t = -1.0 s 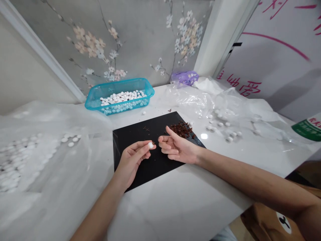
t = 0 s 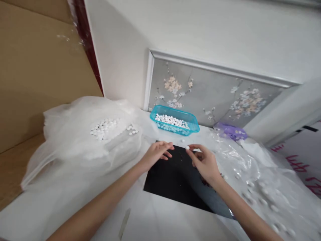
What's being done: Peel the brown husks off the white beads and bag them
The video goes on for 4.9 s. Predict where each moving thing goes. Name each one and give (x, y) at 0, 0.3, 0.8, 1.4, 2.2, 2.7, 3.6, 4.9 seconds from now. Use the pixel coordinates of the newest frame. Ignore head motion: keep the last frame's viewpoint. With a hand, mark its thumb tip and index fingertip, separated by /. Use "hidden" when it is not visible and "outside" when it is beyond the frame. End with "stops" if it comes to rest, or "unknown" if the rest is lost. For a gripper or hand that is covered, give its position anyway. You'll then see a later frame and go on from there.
white bead: (187, 147) (184, 119) hidden hidden hidden hidden hidden hidden
white bead: hidden hidden hidden hidden (176, 167) (182, 174) (183, 179) (182, 177)
left hand: (171, 144)/(172, 150) (136, 138)/(138, 134) (134, 137)/(136, 136) (135, 134)/(137, 133) (178, 168)/(178, 166) (183, 175)/(183, 172) (184, 180)/(185, 178) (183, 178)/(183, 177)
right hand: (188, 149)/(189, 148) (185, 118)/(186, 117) (205, 161)/(205, 161) (205, 168)/(205, 172) (192, 172)/(188, 171) (191, 175)/(188, 177) (187, 177)/(186, 178) (185, 176)/(186, 178)

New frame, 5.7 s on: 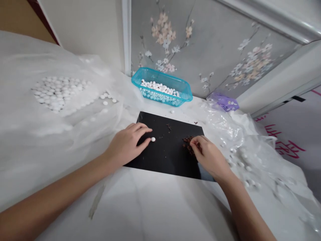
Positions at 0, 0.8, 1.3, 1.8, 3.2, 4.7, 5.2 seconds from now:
white bead: hidden hidden hidden hidden (106, 101) (162, 158) (162, 158)
left hand: (148, 136)/(149, 131) (107, 107)/(107, 101) (111, 104)/(111, 99) (112, 106)/(113, 99) (112, 105)/(104, 99) (159, 160)/(164, 157) (160, 160)/(163, 158)
right hand: (194, 143)/(193, 147) (188, 144)/(186, 144) (185, 145)/(181, 146) (183, 146)/(180, 147) (182, 149)/(177, 151) (165, 161)/(175, 161) (165, 158)/(176, 162)

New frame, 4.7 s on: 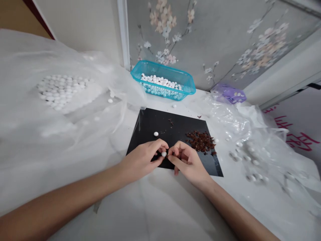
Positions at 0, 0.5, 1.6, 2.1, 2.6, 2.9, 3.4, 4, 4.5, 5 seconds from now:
white bead: (164, 154) (163, 154) (166, 153) (166, 154) (169, 151) (170, 151) (169, 154) (169, 147) stops
white bead: hidden hidden hidden hidden hidden hidden hidden (110, 102) (133, 124) (160, 150)
left hand: (161, 156)/(166, 153) (162, 156)/(165, 154) (165, 155)/(166, 154) (162, 155)/(164, 154) (160, 154)/(164, 150) (158, 152)/(163, 149) (157, 152)/(163, 151) (112, 104)/(115, 100) (112, 102)/(116, 101) (161, 152)/(162, 152)
right hand: (167, 156)/(177, 157) (167, 154)/(178, 157) (165, 158)/(166, 149) (165, 157)/(163, 155) (168, 156)/(167, 155) (170, 157)/(168, 154) (168, 161)/(166, 154) (169, 153)/(163, 141) (191, 140)/(187, 136) (197, 142)/(189, 138)

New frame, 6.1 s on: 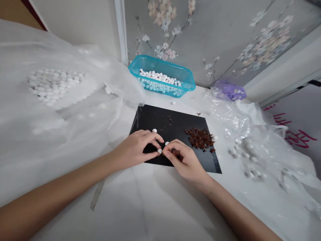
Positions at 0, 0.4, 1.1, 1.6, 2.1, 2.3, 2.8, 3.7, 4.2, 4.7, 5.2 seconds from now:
white bead: (160, 151) (161, 151) (160, 151) (160, 150) (154, 141) (151, 141) stops
white bead: hidden hidden hidden hidden hidden hidden hidden (108, 92) (160, 155) stops
left hand: (159, 152)/(162, 144) (160, 153)/(162, 146) (160, 153)/(161, 149) (160, 152)/(162, 148) (152, 138)/(156, 132) (124, 106)/(125, 101) (109, 106)/(110, 101) (114, 99)/(112, 96) (159, 156)/(160, 155) stops
right hand: (165, 151)/(164, 156) (165, 151)/(165, 156) (163, 150)/(167, 151) (163, 149)/(169, 149) (190, 133)/(188, 134) (190, 132)/(189, 135) (188, 133)/(188, 134) (187, 136)/(182, 134) (170, 153)/(169, 149) (162, 156)/(170, 156) (162, 156)/(170, 157)

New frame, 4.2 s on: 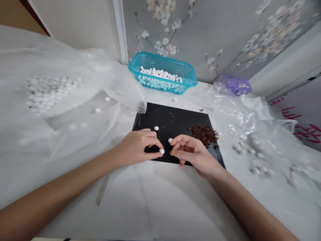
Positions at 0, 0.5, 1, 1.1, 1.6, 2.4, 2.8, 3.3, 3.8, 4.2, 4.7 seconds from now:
white bead: (162, 151) (162, 152) (162, 151) (162, 151) (162, 151) (161, 144) (154, 144) stops
white bead: (98, 110) (98, 110) (98, 110) (98, 110) (98, 110) (98, 110) (99, 108) (142, 115) (158, 143) (161, 147) (163, 150)
left hand: (162, 153)/(162, 151) (163, 153)/(161, 153) (164, 154)/(160, 153) (164, 154)/(160, 153) (164, 154)/(159, 153) (155, 138)/(160, 130) (102, 105)/(97, 106) (141, 119)/(142, 114) (158, 143)/(160, 144) (161, 147)/(163, 148) (163, 151)/(165, 143)
right hand: (172, 150)/(171, 145) (164, 153)/(172, 152) (164, 152)/(172, 154) (164, 153)/(172, 154) (165, 154)/(172, 153) (194, 134)/(196, 135) (197, 133)/(195, 134) (197, 133)/(195, 132) (198, 130)/(196, 132) (195, 131)/(195, 133) (173, 149)/(169, 151)

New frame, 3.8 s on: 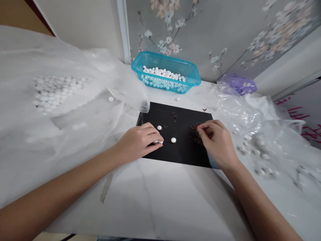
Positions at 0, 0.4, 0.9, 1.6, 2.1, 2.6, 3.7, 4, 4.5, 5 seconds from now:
white bead: (161, 142) (164, 146) (166, 149) (166, 148) (165, 148) (165, 147) (169, 148) stops
white bead: hidden hidden hidden hidden hidden hidden (105, 100) (124, 96) (166, 144) (164, 145)
left hand: (161, 142)/(162, 143) (164, 146)/(165, 147) (165, 150)/(168, 142) (167, 151)/(165, 143) (167, 151)/(163, 146) (165, 148)/(163, 144) (108, 102)/(110, 101) (127, 103)/(126, 99) (166, 146)/(167, 142) (165, 147)/(165, 140)
right hand: (201, 129)/(199, 131) (198, 131)/(198, 133) (176, 149)/(172, 150) (172, 151)/(168, 149) (175, 158)/(168, 156) (183, 146)/(178, 142) (194, 129)/(193, 131) (193, 128)/(192, 130) (188, 131)/(185, 131) (173, 141)/(174, 147)

